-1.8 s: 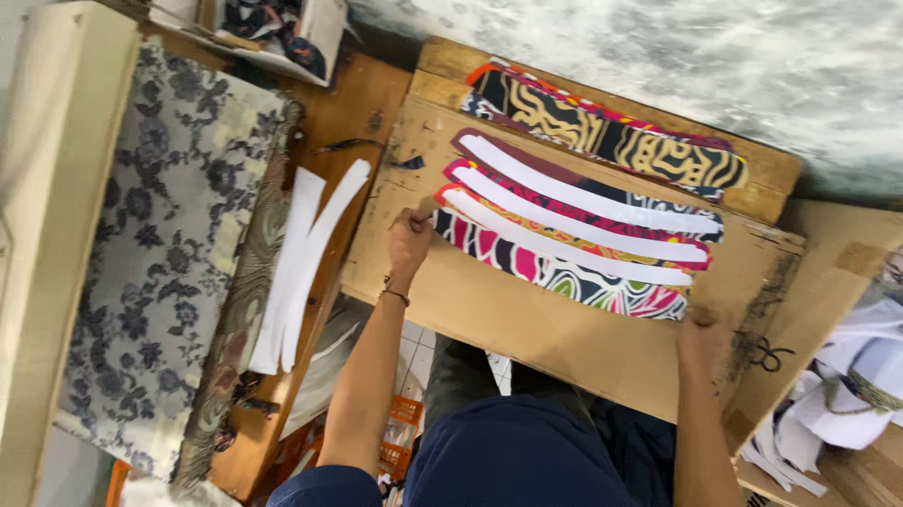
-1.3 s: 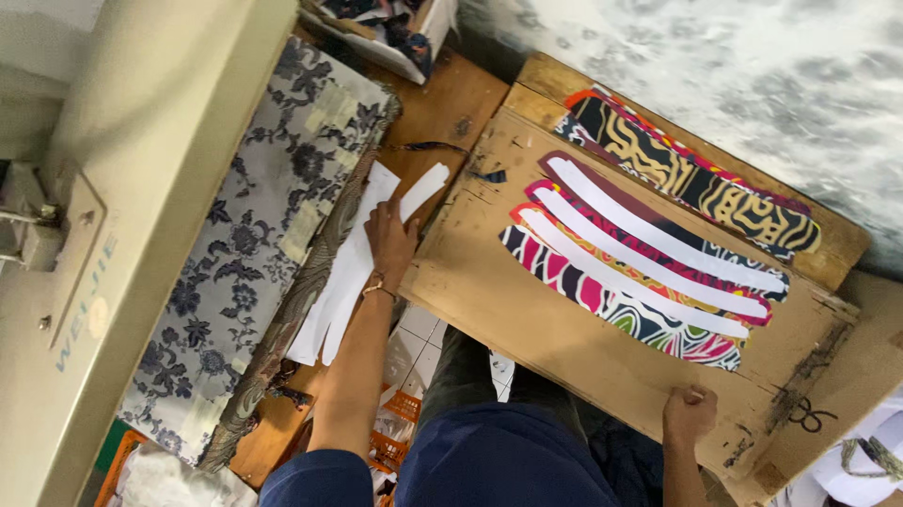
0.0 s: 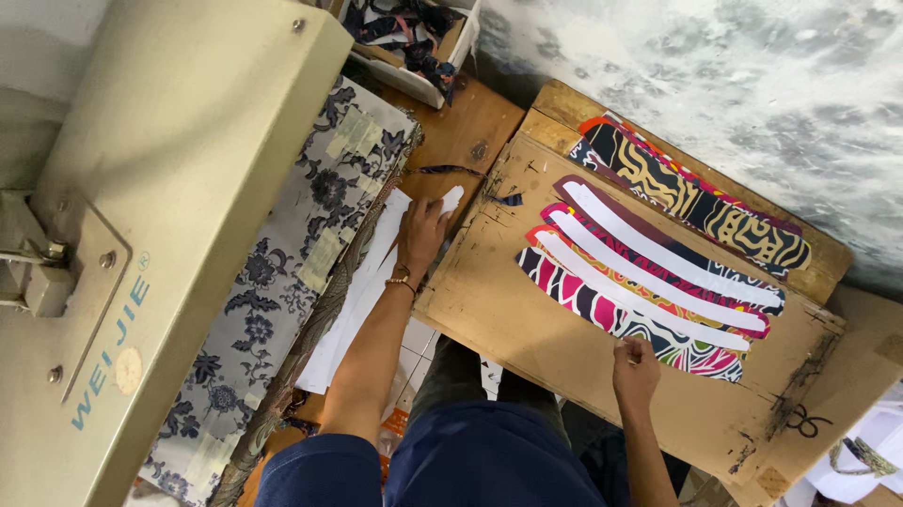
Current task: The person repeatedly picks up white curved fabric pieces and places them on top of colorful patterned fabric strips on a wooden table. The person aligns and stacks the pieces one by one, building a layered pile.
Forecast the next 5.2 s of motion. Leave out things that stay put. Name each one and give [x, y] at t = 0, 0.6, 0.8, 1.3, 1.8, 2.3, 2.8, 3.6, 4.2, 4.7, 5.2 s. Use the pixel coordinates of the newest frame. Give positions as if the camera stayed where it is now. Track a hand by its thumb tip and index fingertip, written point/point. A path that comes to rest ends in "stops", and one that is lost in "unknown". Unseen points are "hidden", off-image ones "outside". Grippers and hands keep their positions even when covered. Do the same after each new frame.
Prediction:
white curved fabric strip: [384, 276] [382, 279] [370, 267] [323, 316] [566, 338] [579, 318] [572, 313] [570, 315] [564, 312] [567, 313] [590, 326]
left hand: [447, 213]/[440, 201] [435, 213]/[431, 200] [412, 207]/[409, 207] [461, 346]/[446, 346] [550, 293]/[515, 264] [551, 277]/[535, 255] [550, 262]/[539, 250] [537, 258]/[533, 250] [544, 258]/[542, 251] [547, 260]/[537, 255] [570, 320]/[562, 302]
right hand: [620, 345]/[625, 340] [623, 337]/[627, 333] [601, 322]/[604, 314] [423, 409]/[401, 376] [709, 404]/[707, 392] [720, 369]/[718, 367] [720, 361]/[720, 362] [725, 363]/[725, 369] [730, 365]/[731, 370] [749, 357]/[754, 362] [632, 151]/[632, 144]

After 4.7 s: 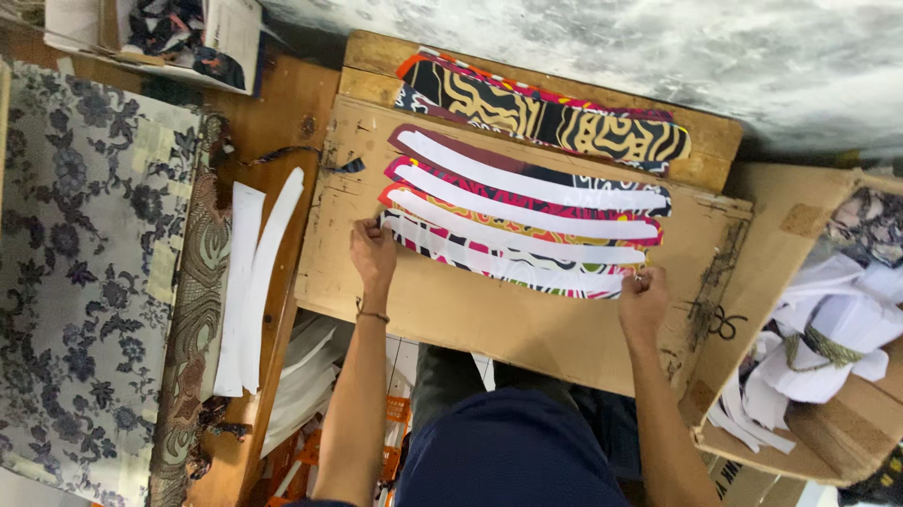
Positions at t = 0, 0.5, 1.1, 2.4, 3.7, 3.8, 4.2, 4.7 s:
black and gold patterned fabric strip: [547, 121] [547, 121] [548, 119] [566, 307] [498, 283] stops
white curved fabric strip: [260, 277] [260, 277] [260, 277] [260, 277] [260, 277] [260, 277] [260, 277] [240, 283]
left hand: [387, 227]/[374, 225] [410, 285]/[397, 268] [353, 244]/[345, 234] [490, 232]/[493, 237] [374, 239]/[367, 238] [369, 239]/[361, 236] [275, 231]/[258, 220] [267, 216]/[261, 208]
right hand: [628, 274]/[634, 278] [428, 88]/[425, 80] [427, 74]/[423, 70] [671, 385]/[660, 373] [617, 310]/[622, 314] [623, 310]/[628, 310] [608, 359]/[618, 366] [541, 394]/[539, 394]

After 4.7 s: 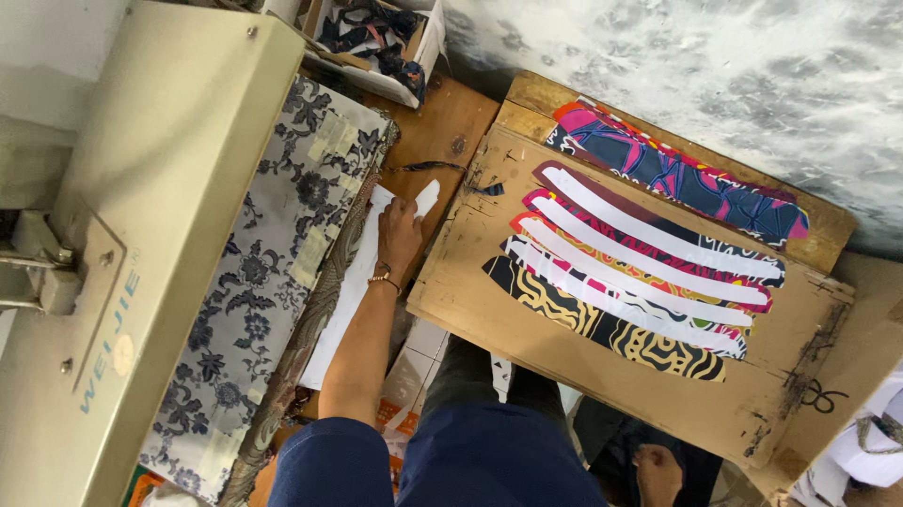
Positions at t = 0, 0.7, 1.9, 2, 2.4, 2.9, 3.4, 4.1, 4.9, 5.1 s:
white curved fabric strip: [364, 275] [363, 241] [581, 350] [577, 355] [622, 368] [618, 337] [624, 338] [629, 337] [634, 339] [637, 340]
left hand: [418, 218]/[414, 209] [372, 212]/[371, 202] [606, 348]/[585, 338] [570, 319]/[548, 305] [538, 317]/[502, 293] [526, 279]/[512, 264] [515, 276]/[509, 264] [514, 269]/[509, 265] [507, 269]/[501, 265] [506, 269]/[500, 267]
right hand: [644, 435]/[639, 435] [612, 367]/[613, 361] [619, 404]/[599, 402] [642, 421]/[626, 430] [715, 413]/[706, 419] [704, 371]/[699, 378] [707, 371]/[704, 372] [715, 374]/[711, 377] [722, 373]/[717, 380] [725, 373]/[719, 380]

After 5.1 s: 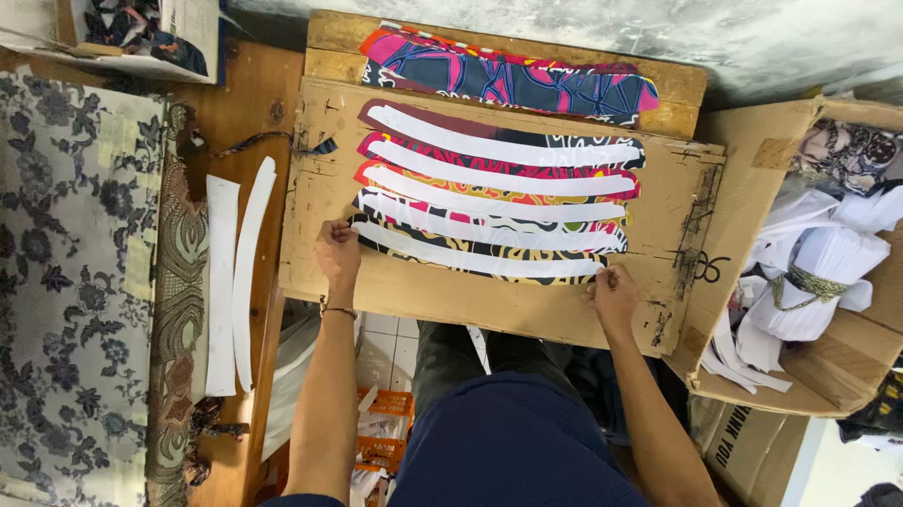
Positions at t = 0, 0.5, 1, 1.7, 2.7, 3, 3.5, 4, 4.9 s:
navy and pink patterned fabric strip: [511, 83] [511, 83] [511, 83] [523, 79] [526, 108] [642, 160] [568, 271] [490, 296] [486, 286]
left hand: [354, 229]/[347, 228] [350, 228]/[338, 230] [426, 269]/[413, 253] [371, 246]/[357, 228] [513, 73]/[512, 61] [690, 200]/[691, 184] [420, 256]/[411, 254] [362, 268]/[359, 267] [352, 250]/[346, 248]
right hand: [598, 268]/[596, 277] [599, 267]/[605, 280] [580, 276]/[588, 263] [395, 61]/[396, 44] [517, 93]/[527, 86] [682, 188]/[664, 145] [708, 266]/[731, 250] [601, 313]/[602, 306] [615, 306]/[621, 303]

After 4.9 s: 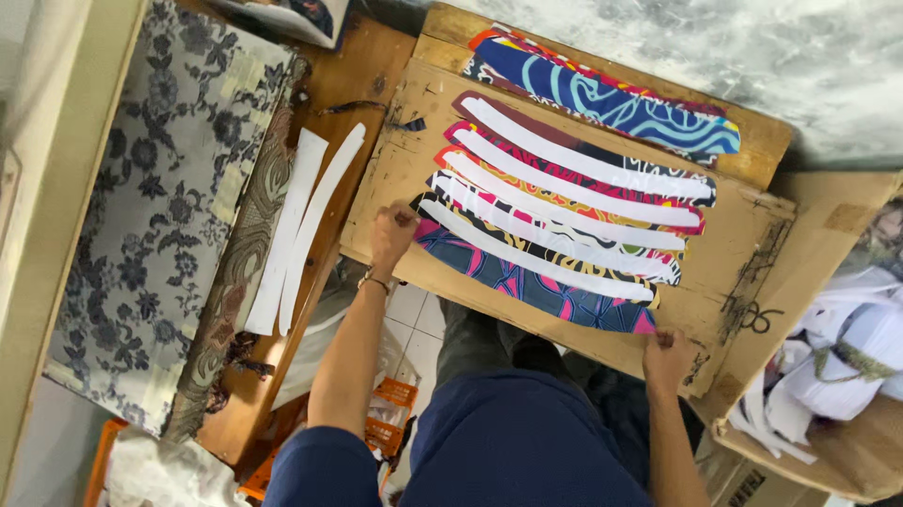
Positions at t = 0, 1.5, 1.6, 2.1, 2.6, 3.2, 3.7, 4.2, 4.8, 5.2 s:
white curved fabric strip: [306, 225] [306, 225] [306, 225] [315, 232] [302, 231] [382, 236] [541, 282] stops
left hand: [417, 220]/[411, 218] [332, 174]/[323, 160] [332, 175]/[323, 160] [336, 176]/[328, 160] [315, 178]/[307, 173] [342, 163]/[351, 162] [457, 240]/[446, 221] [447, 231]/[440, 236] [439, 229]/[433, 233] [433, 222]/[427, 227]
right hand: [653, 331]/[659, 330] [539, 369]/[552, 373] [539, 371]/[553, 376] [556, 386]/[569, 392] [520, 342]/[528, 337] [456, 322]/[468, 336] [645, 320]/[649, 322] [644, 315]/[643, 320] [654, 311]/[654, 318] [652, 302]/[651, 312]

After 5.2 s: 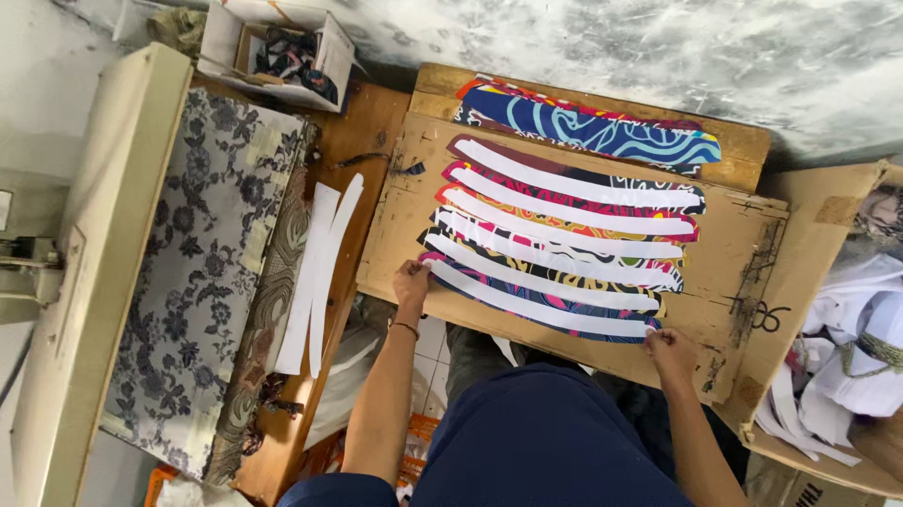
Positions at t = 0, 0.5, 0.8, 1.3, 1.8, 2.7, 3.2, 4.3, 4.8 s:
blue swirl patterned fabric strip: [587, 132] [587, 132] [587, 132] [587, 132] [587, 132] [601, 135] [597, 132] [711, 190] [577, 343]
left hand: [428, 263]/[423, 268] [433, 270]/[427, 275] [434, 266]/[429, 270] [429, 263]/[426, 267] [424, 266]/[414, 269] [430, 230]/[423, 226] [404, 213]/[400, 214] [725, 234]/[771, 182] [459, 280]/[476, 264]
right hand: [645, 326]/[646, 336] [653, 337]/[651, 344] [658, 337]/[655, 345] [654, 337]/[653, 342] [666, 338]/[672, 345] [492, 110]/[493, 109] [483, 102]/[485, 90] [723, 222]/[725, 201] [669, 378]/[665, 353]

